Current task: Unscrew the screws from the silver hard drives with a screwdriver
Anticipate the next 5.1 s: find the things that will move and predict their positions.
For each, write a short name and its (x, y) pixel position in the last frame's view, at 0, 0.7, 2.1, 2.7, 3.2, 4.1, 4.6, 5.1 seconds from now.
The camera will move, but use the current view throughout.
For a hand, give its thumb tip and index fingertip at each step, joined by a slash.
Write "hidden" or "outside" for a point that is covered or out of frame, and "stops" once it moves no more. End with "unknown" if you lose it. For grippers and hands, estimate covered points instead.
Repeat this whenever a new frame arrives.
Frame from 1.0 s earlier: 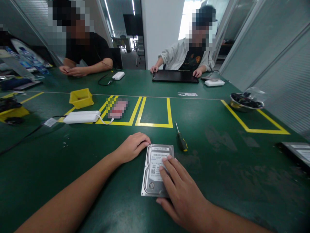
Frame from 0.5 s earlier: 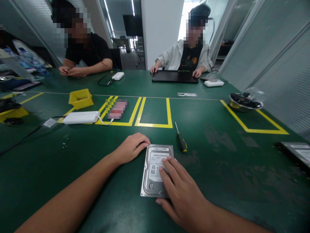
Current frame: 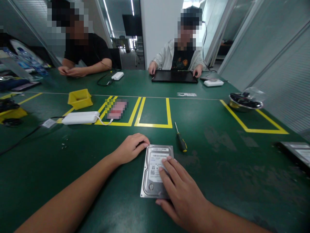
green and yellow screwdriver: (181, 139) (178, 137) (173, 161) (161, 167) (162, 165) (173, 153) (174, 122) (159, 118)
right hand: (158, 203)/(158, 171) (179, 149)/(178, 139) (172, 187)/(167, 171) (156, 205)/(154, 182) (157, 203)/(155, 178) (176, 177)/(167, 161) (170, 124)/(168, 112) (158, 114)/(158, 104)

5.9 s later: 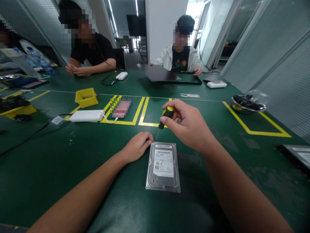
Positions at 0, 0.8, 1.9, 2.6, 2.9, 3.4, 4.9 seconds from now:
green and yellow screwdriver: (164, 121) (159, 125) (158, 126) (158, 126) (158, 126) (157, 127) (154, 127)
right hand: (163, 119)/(162, 111) (158, 123)/(156, 116) (159, 123)/(157, 116) (159, 123)/(157, 116) (159, 123)/(157, 116) (158, 125)/(154, 117) (154, 119)/(149, 117)

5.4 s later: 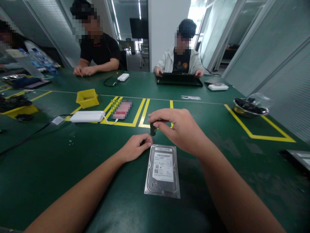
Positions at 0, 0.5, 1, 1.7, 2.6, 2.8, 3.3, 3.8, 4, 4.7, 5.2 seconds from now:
left hand: (151, 144)/(150, 146) (151, 144)/(150, 146) (151, 143)/(151, 145) (151, 143)/(150, 146) (153, 145)/(152, 146) (156, 149)/(154, 145) (159, 154)/(156, 147) (159, 155)/(155, 147) (159, 155)/(155, 147) (156, 152)/(152, 146) (156, 151)/(152, 147)

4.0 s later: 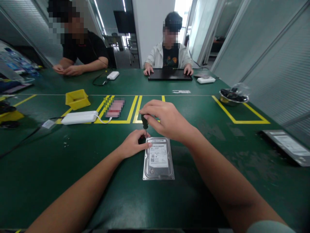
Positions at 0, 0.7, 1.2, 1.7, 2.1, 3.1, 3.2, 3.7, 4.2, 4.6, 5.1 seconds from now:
left hand: (153, 144)/(149, 138) (150, 143)/(146, 138) (150, 142)/(146, 139) (147, 139)/(146, 139) (147, 139)/(146, 139) stops

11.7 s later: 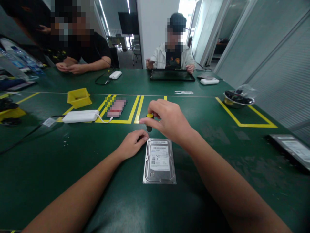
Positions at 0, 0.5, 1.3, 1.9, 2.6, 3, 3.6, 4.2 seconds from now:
right hand: (141, 120)/(150, 117) (150, 117)/(141, 116) (149, 116)/(146, 117) (149, 117)/(146, 118) (150, 119)/(139, 114) (150, 118)/(141, 112) (146, 118)/(141, 115) (145, 118)/(144, 114)

